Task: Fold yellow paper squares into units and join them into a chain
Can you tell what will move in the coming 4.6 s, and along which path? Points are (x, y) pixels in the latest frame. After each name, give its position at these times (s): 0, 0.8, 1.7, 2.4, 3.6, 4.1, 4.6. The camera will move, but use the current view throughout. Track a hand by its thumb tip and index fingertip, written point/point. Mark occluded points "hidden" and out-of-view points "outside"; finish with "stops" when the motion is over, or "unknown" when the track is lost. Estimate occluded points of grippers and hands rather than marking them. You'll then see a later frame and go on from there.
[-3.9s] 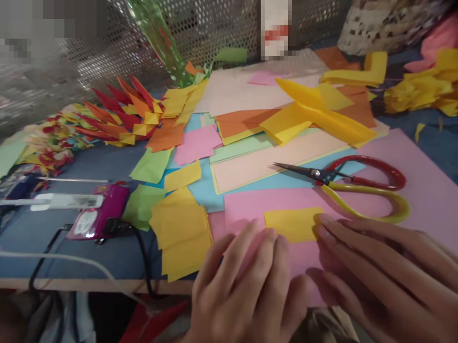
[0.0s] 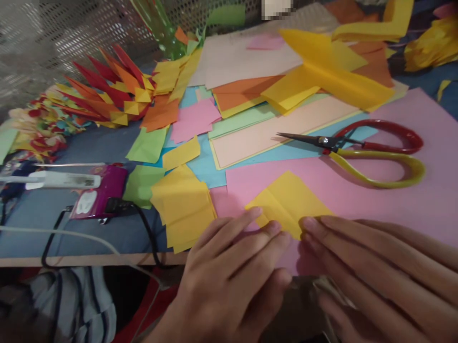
yellow origami paper piece: (289, 205) (308, 222) (305, 244) (305, 242) (297, 224) (293, 205) (297, 202)
left hand: (278, 262)/(289, 240) (295, 202)/(308, 186) (297, 220)/(307, 216) (285, 239)/(299, 225) (271, 219)/(281, 201) (276, 238)/(286, 229) (290, 212)/(289, 220)
right hand: (325, 285)/(314, 258) (328, 241)/(324, 237) (352, 263)/(323, 225) (357, 256)/(314, 232) (325, 228)/(320, 205) (333, 239)/(309, 220) (336, 253)/(310, 240)

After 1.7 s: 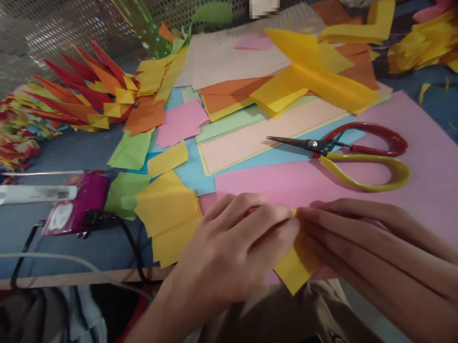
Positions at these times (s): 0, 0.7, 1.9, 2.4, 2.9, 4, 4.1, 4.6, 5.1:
yellow origami paper piece: (297, 252) (297, 250) (289, 231) (284, 211) (288, 208) (281, 207) (281, 210) (291, 223) (296, 218)
left hand: (287, 229)/(298, 223) (277, 247)/(291, 232) (263, 227)/(272, 208) (268, 247)/(277, 236) (281, 219)/(280, 228) (270, 263)/(281, 234) (271, 272)/(281, 234) (274, 262)/(283, 243) (280, 237)/(290, 234)
right hand: (343, 268)/(314, 233) (348, 261)/(306, 238) (317, 233)/(311, 212) (325, 244)/(300, 227) (328, 259)/(302, 247) (312, 257)/(300, 250) (314, 257)/(307, 252) (337, 241)/(309, 228) (353, 276)/(314, 255)

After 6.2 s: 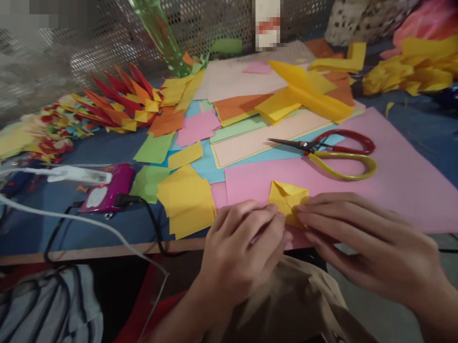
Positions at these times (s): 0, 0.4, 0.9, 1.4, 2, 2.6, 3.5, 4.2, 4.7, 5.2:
yellow origami paper piece: (288, 202) (290, 205) (292, 221) (293, 207) (292, 192) (292, 197) (289, 206) (287, 199) (290, 198) (285, 211)
left hand: (276, 229)/(284, 217) (286, 218)/(293, 207) (287, 209)/(284, 210) (278, 208)/(289, 198) (277, 201)/(288, 196) (279, 187)/(284, 200) (277, 181)/(274, 197) (270, 191)/(280, 188) (281, 205)/(286, 188) (278, 193)/(281, 197)
right hand: (314, 232)/(298, 220) (314, 225)/(300, 219) (322, 212)/(302, 216) (319, 223)/(295, 218) unknown

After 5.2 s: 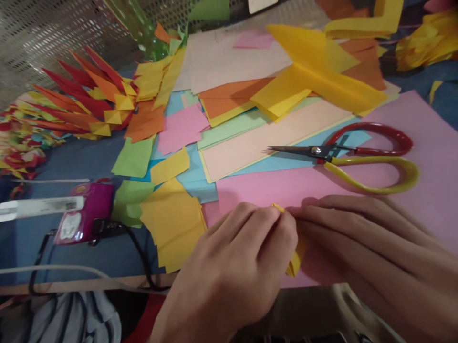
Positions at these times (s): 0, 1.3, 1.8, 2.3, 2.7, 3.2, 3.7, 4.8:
left hand: (288, 231)/(290, 223) (269, 227)/(283, 212) (284, 228)/(290, 219) (288, 223)/(288, 226) (291, 224)/(284, 231) (288, 232)/(292, 229) (292, 217)/(284, 224) (287, 218)/(291, 222)
right hand: (333, 247)/(304, 227) (318, 254)/(305, 243) (325, 262)/(306, 256) (331, 264)/(310, 258) (334, 262)/(309, 252) (331, 261)/(309, 249) (328, 261)/(308, 247) (332, 266)/(307, 254)

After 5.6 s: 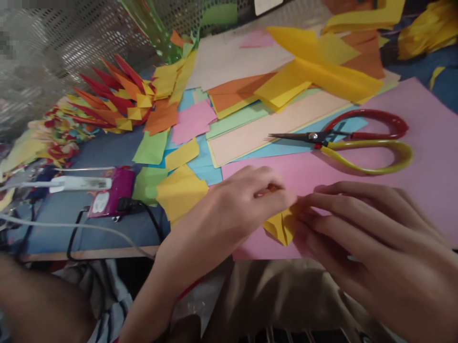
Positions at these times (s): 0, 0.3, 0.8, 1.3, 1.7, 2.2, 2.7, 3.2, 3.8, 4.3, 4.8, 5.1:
yellow origami paper piece: (282, 223) (284, 219) (288, 204) (292, 213) (294, 217) (296, 219) (296, 227) (294, 224) (289, 218) (286, 212) (277, 198) (277, 206)
left hand: (268, 198)/(293, 204) (263, 204)/(286, 203) (267, 206)/(282, 196) (276, 201)/(275, 203) (279, 203)/(282, 202) (289, 193)/(291, 196) (288, 199)/(284, 214) (289, 195)/(285, 206) (294, 230)/(286, 200) (263, 212)/(276, 212) (260, 212)/(277, 204) (266, 207)/(270, 192)
right hand: (308, 228)/(301, 215) (312, 225)/(300, 210) (315, 233)/(290, 217) (331, 230)/(294, 213) (334, 227)/(310, 207) (331, 223)/(318, 195) (333, 224)/(307, 205) (325, 234)/(298, 213) (323, 231)/(296, 204) (312, 203)/(289, 180) (298, 197)/(287, 182) (302, 207)/(287, 195)

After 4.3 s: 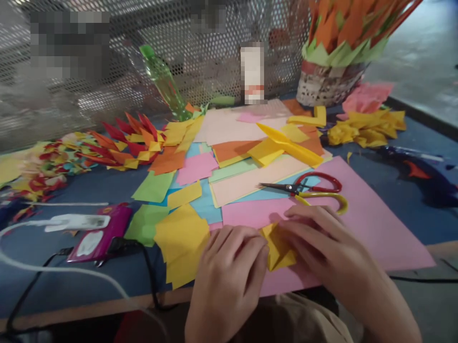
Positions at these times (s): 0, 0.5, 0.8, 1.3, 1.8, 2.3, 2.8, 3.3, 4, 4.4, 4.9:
yellow origami paper piece: (278, 247) (270, 234) (270, 241) (272, 248) (272, 245) (271, 247) (266, 243) (260, 236) (265, 246) (268, 250) (265, 259)
left hand: (260, 247)/(270, 247) (257, 247)/(270, 240) (262, 242)/(265, 229) (257, 236)/(264, 235) (264, 230)/(269, 230) (261, 222)/(263, 232) (254, 227)/(268, 227) (244, 231)/(248, 213) (254, 242)/(257, 235) (255, 254)/(262, 251) (246, 268)/(257, 261)
right hand: (296, 238)/(277, 219) (285, 233)/(276, 221) (289, 241)/(277, 231) (288, 248)/(276, 237) (290, 250)/(274, 235) (296, 259)/(273, 243) (299, 250)/(274, 244) (279, 248)/(271, 229) (289, 235)/(272, 230) (296, 249)/(277, 245) (308, 273)/(278, 264)

